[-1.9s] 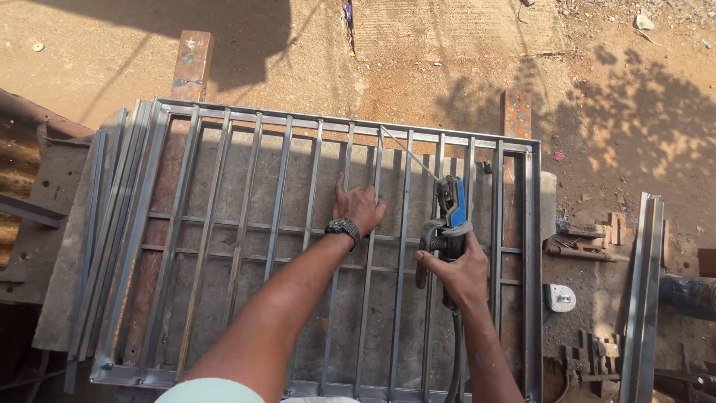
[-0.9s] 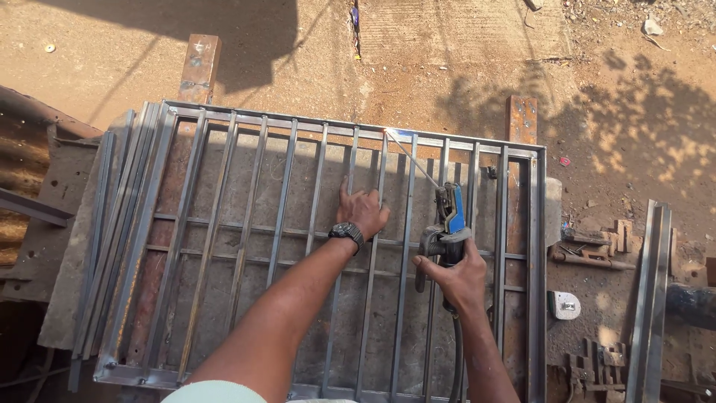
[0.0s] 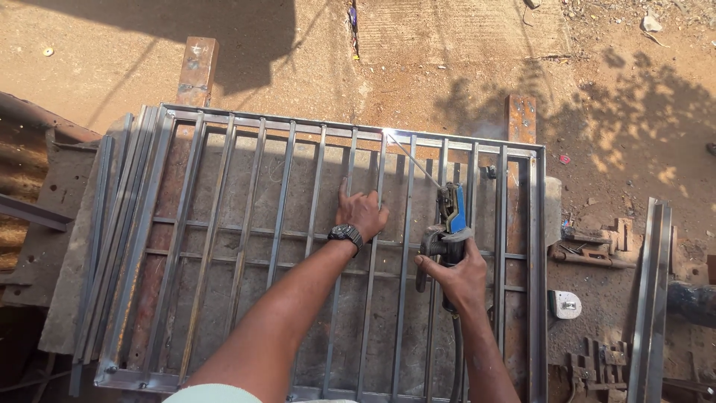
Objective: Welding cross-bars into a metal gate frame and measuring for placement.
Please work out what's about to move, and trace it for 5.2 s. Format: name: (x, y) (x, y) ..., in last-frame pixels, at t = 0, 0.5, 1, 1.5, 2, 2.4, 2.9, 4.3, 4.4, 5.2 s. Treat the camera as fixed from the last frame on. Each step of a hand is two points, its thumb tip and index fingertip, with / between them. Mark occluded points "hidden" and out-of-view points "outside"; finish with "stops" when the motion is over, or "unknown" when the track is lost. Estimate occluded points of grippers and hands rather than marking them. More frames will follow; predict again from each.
blue and black welding electrode holder with rod: (453, 236) (452, 237) (484, 251) outside (673, 256) (548, 220) (489, 217) (486, 223) stops
left hand: (385, 209)/(374, 205) (385, 209)/(373, 204) (386, 207)/(374, 201) (393, 197)/(379, 169) (403, 190)/(401, 190) (404, 193)/(401, 190) (404, 183)/(395, 183) (411, 187)/(394, 183) (413, 191)/(396, 184) (414, 185)/(395, 185)
right hand: (418, 259)/(445, 237) (418, 259)/(445, 238) (452, 262)/(477, 240) outside (630, 271)/(641, 238) (515, 240)/(528, 215) (457, 251)/(484, 219) stops

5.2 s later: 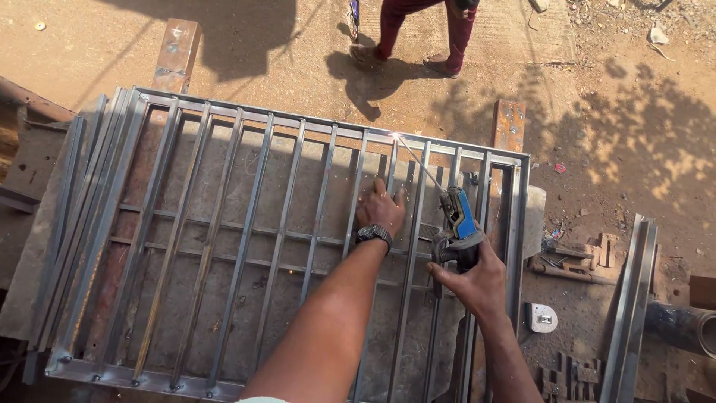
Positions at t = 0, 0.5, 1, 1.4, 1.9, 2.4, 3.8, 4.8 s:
blue and black welding electrode holder with rod: (463, 236) (465, 235) (462, 234) (495, 232) (487, 234) (484, 232) (485, 233) (660, 250)
left hand: (401, 191)/(382, 190) (421, 194)/(402, 180) (431, 218)/(413, 204) (419, 211)/(405, 199) (419, 207)/(405, 200) (419, 206)/(406, 200) (417, 206)/(404, 201) (417, 210)/(406, 192)
right hand: (430, 267)/(464, 230) (430, 267)/(467, 228) (430, 263)/(471, 217) (456, 258)/(487, 232) (449, 261)/(483, 234) (448, 258)/(480, 233) (450, 259)/(481, 237) (633, 263)/(644, 230)

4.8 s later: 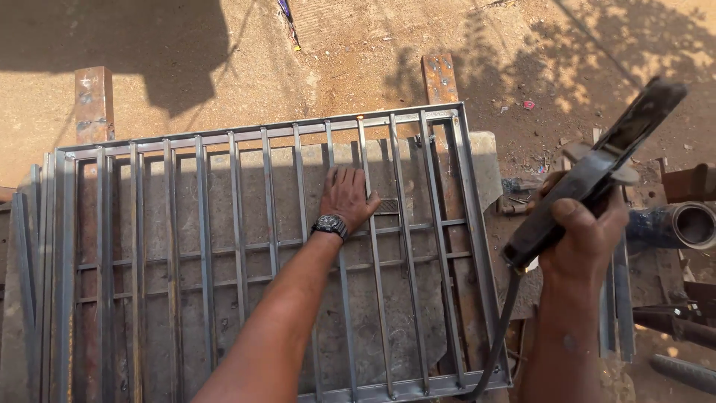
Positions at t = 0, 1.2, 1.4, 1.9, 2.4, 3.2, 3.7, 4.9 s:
blue and black welding electrode holder with rod: (587, 179) (475, 194) (469, 194) (469, 196) (471, 195) (473, 193) (467, 197) (526, 175)
left hand: (376, 194)/(361, 178) (391, 187)/(402, 184) (394, 187)/(404, 183) (397, 187)/(408, 185) (397, 186)/(409, 185) (396, 188)/(406, 186) (391, 188)/(406, 187) (428, 187)/(438, 188)
right hand: (561, 199)/(573, 162) (443, 227)/(467, 201) (436, 226)/(462, 201) (438, 226)/(463, 201) (439, 225)/(464, 200) (443, 222)/(464, 200) (434, 226)/(463, 203) (492, 208)/(520, 180)

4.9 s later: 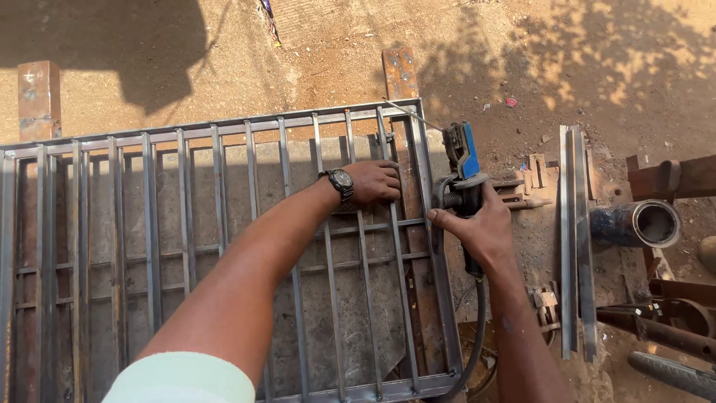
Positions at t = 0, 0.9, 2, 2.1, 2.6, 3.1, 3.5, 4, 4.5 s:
blue and black welding electrode holder with rod: (467, 181) (454, 181) (458, 182) (457, 182) (458, 181) (456, 184) (471, 193) (545, 357) hidden
left hand: (385, 194)/(396, 195) (392, 204)/(395, 200) (388, 199)/(402, 197) (388, 197)/(395, 197) (390, 199)/(398, 198) (390, 203)/(395, 199) (386, 198)/(400, 194) (385, 190)/(400, 185) outside
right hand: (431, 217)/(463, 186) (423, 215)/(450, 189) (425, 214)/(453, 189) (425, 214)/(451, 189) (424, 214)/(452, 189) (425, 215)/(450, 191) (440, 219)/(463, 198) (584, 369)/(544, 337) unknown

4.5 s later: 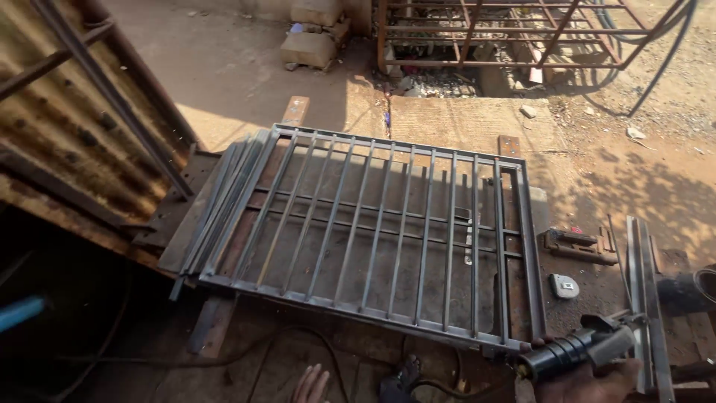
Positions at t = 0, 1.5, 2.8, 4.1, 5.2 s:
blue and black welding electrode holder with rod: hidden (314, 243) (305, 244) (332, 257) (332, 266)
left hand: (331, 392)/(330, 372) outside outside outside outside

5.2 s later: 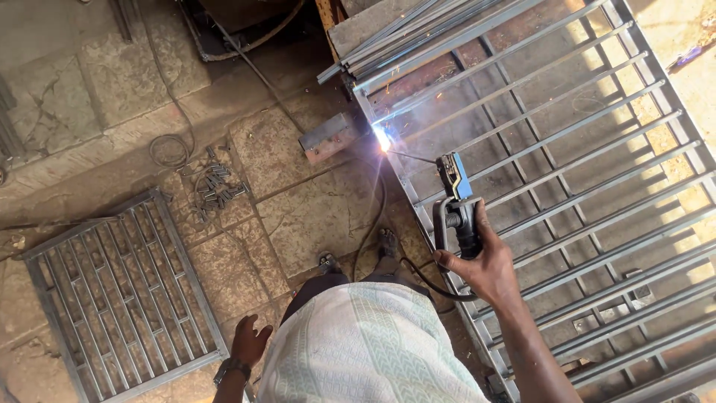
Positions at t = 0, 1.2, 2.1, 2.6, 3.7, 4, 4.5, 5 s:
blue and black welding electrode holder with rod: (461, 206) (466, 201) (489, 231) (490, 228) (490, 228) (486, 224) (490, 223) (481, 225)
left hand: (270, 325)/(256, 313) (269, 324)/(254, 311) (267, 313)/(253, 298) (266, 323)/(252, 309) (267, 322)/(252, 308) stops
right hand: (436, 257)/(484, 205) (447, 246)/(488, 201) (470, 277)/(513, 237) (477, 271)/(511, 231) (487, 256)/(505, 225) (484, 253)/(502, 223) (486, 252)/(502, 224) (470, 266)/(505, 228)

